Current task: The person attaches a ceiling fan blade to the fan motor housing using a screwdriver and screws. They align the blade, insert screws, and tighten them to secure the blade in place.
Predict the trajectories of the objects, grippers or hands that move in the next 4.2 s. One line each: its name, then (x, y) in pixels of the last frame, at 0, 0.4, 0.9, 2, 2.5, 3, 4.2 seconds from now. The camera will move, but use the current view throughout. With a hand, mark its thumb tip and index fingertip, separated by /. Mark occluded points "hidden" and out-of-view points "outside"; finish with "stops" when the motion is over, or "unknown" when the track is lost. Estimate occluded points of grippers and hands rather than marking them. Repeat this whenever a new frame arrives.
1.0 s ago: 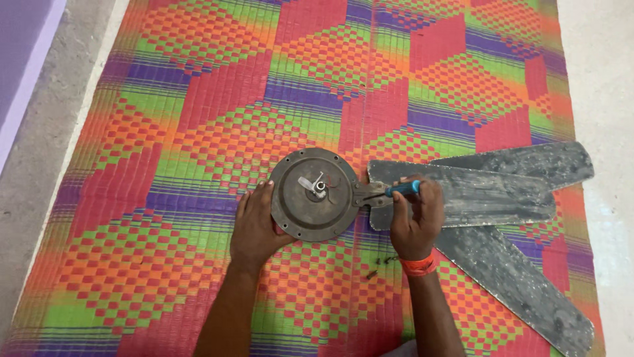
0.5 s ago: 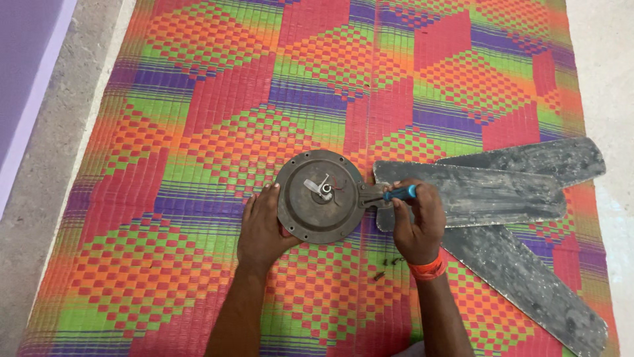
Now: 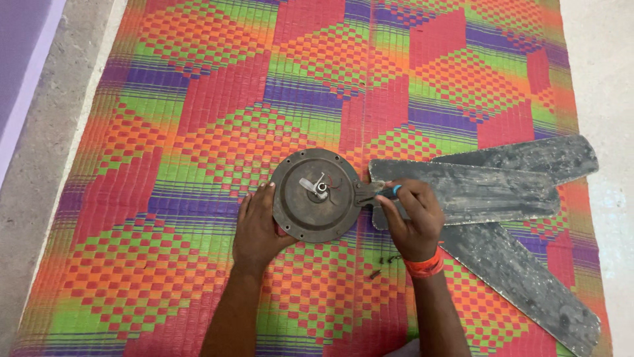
blue-handled screwdriver: (386, 193) (387, 191) (382, 191) (390, 191) (388, 190) (403, 179) (396, 180)
right hand: (379, 195)/(394, 188) (383, 191)/(393, 183) (385, 193)/(391, 185) (384, 187)/(400, 179) (388, 193)/(400, 174) (406, 182)/(432, 161) (389, 174)/(407, 171)

